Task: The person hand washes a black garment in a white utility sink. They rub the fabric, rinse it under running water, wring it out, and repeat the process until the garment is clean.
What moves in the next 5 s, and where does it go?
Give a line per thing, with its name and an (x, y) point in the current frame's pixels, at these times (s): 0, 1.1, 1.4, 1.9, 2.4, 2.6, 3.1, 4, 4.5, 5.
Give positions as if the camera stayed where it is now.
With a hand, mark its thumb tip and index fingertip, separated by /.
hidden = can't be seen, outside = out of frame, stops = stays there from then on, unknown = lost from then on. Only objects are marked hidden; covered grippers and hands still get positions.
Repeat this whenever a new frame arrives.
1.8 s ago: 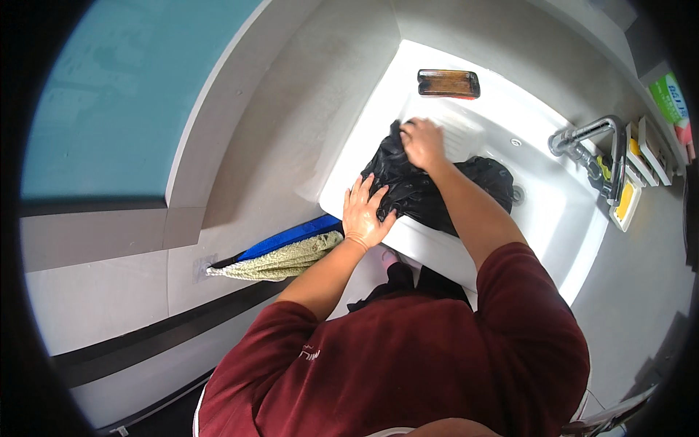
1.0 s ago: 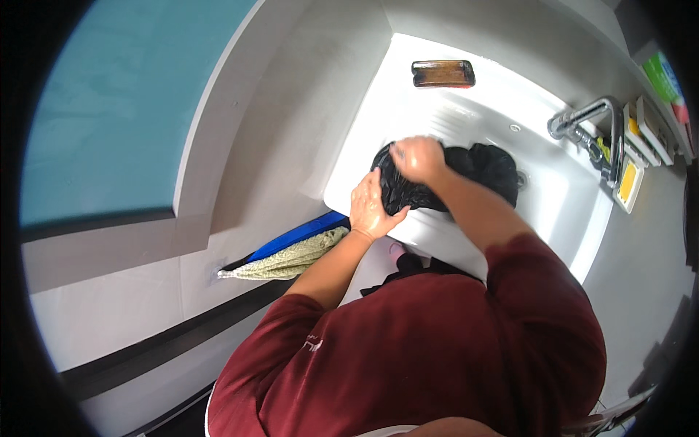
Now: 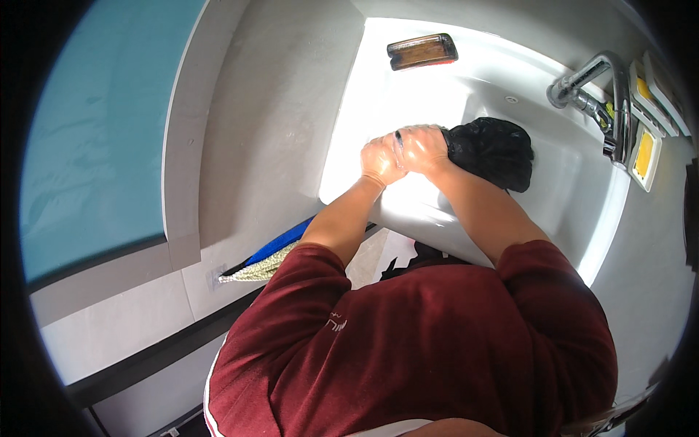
black garment: (475, 151) (431, 138) (438, 144) (434, 150) (415, 139) (396, 134) (408, 140) (403, 149) (409, 142) (414, 135)
left hand: (408, 156)/(399, 146) (417, 201)/(411, 171) (417, 180)/(406, 170) (387, 184)/(374, 168) (391, 185)/(378, 170) (400, 185)/(389, 163) (404, 189)/(373, 143) (398, 150)/(379, 143) (414, 168)/(408, 145) (428, 176)/(408, 130)
right hand: (398, 143)/(405, 146) (424, 184)/(434, 181) (471, 157)/(478, 150) (517, 155)/(522, 150) (438, 133)/(447, 124) (377, 178)/(393, 169) (400, 117)/(412, 95) (392, 98)/(399, 99) (587, 145)/(584, 135) (605, 98)/(602, 108)

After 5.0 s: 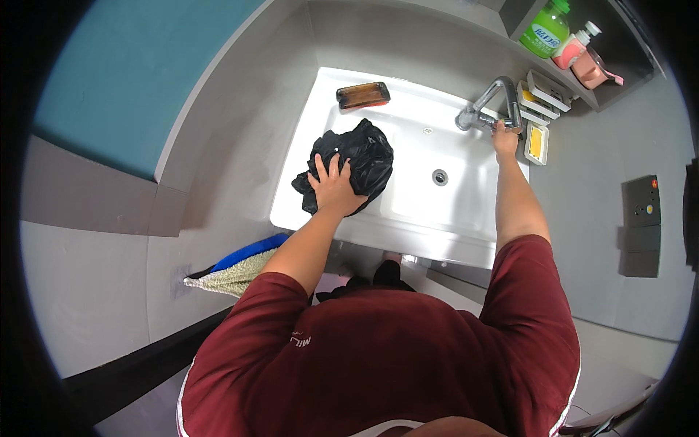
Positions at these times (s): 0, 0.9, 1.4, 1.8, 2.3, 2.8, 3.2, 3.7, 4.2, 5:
right hand: (497, 121)/(495, 129) (501, 124)/(495, 124) (500, 125)/(495, 126) (524, 108)/(518, 110) (495, 102)/(495, 105) (508, 109)/(504, 109) (507, 110)/(504, 109) (487, 126)/(455, 129) (403, 115)/(389, 126) (387, 134)/(380, 141)

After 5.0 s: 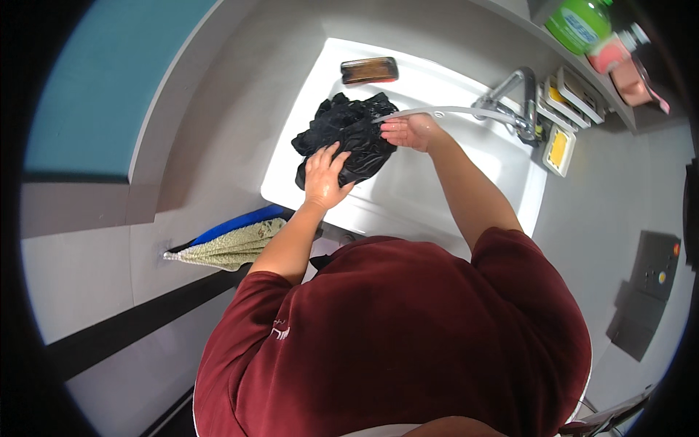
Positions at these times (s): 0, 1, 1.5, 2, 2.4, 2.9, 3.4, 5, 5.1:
black garment: (347, 137) (353, 135) (349, 136) (339, 144) (346, 151) (341, 144) (346, 154) (349, 146) (347, 147)
left hand: (350, 181)/(348, 152) (349, 178)/(348, 148) (360, 196)/(342, 163) (353, 183)/(330, 147) (360, 199)/(332, 160) (363, 189)/(337, 162) (349, 165)/(339, 138) (338, 195)/(315, 151) (339, 194)/(314, 155)
right hand: (395, 113)/(388, 119) (527, 125)/(528, 125) (395, 121)/(411, 120) (341, 159)/(351, 162) (352, 139)/(364, 133) (348, 115)/(357, 104) (339, 165)/(341, 147) (412, 99)/(399, 112) (404, 93)/(392, 108)

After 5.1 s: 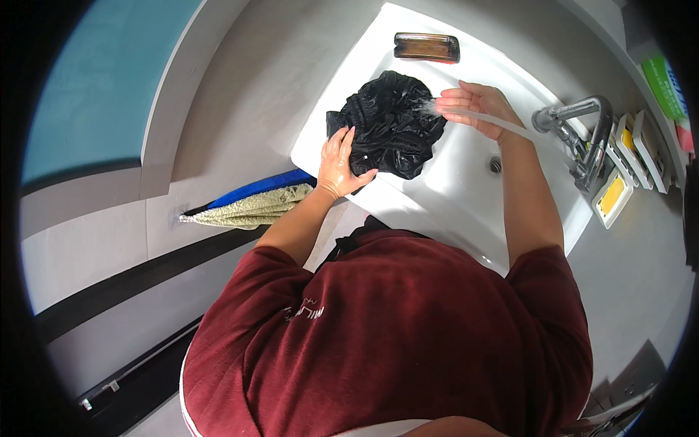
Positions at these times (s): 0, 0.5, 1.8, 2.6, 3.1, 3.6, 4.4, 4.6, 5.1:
left hand: (373, 172)/(352, 127) (371, 170)/(352, 131) (373, 161)/(357, 126) (376, 161)/(359, 127) (372, 162)/(355, 131) (371, 164)/(355, 131) (376, 142)/(348, 98) (376, 141)/(348, 98) unknown
right hand: (462, 81)/(445, 95) (439, 84)/(424, 101) (481, 180)/(502, 168) (482, 174)/(506, 165) (476, 172)/(500, 167) (443, 105)/(455, 94) (590, 145)/(617, 138) stops

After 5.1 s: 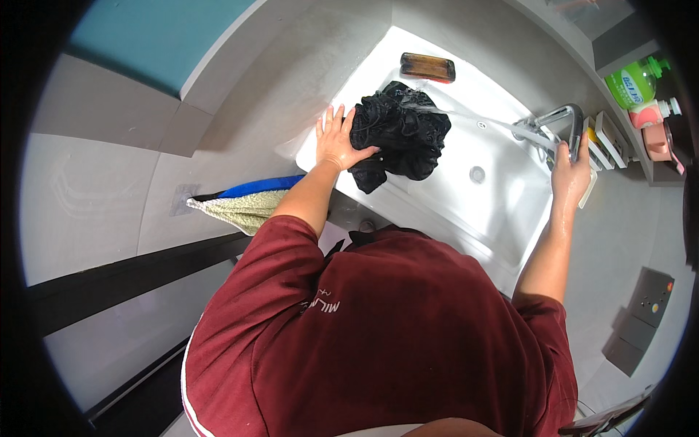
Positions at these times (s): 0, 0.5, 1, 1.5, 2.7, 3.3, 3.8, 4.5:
black garment: hidden hidden hidden (400, 133) (399, 159) (410, 154) (415, 147) (412, 141)
right hand: (564, 141)/(585, 132) (563, 142)/(584, 132) (564, 139)/(586, 135) (507, 168)/(502, 171) (387, 154)/(392, 154) (382, 145)/(395, 141) (397, 146)/(403, 147) (428, 112)/(433, 107)

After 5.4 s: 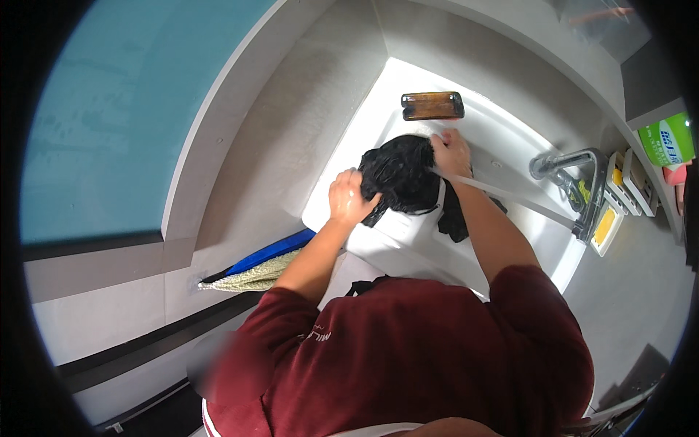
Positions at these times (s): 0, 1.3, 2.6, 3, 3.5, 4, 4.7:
black garment: (410, 177) (431, 184) (425, 184) (432, 184) (467, 223) (426, 202) (431, 208)
left hand: (381, 198)/(364, 180) (389, 192)/(385, 166) (397, 193)/(382, 169) (410, 209)/(402, 181) (464, 216)/(445, 175) (388, 185)/(365, 152) (385, 212)/(393, 193)
right hand: (433, 135)/(447, 128) (476, 233)/(484, 216) (466, 220)/(490, 183) (472, 195)/(474, 187) (460, 202)/(456, 195) (440, 129)/(439, 114) (396, 160)/(404, 155)

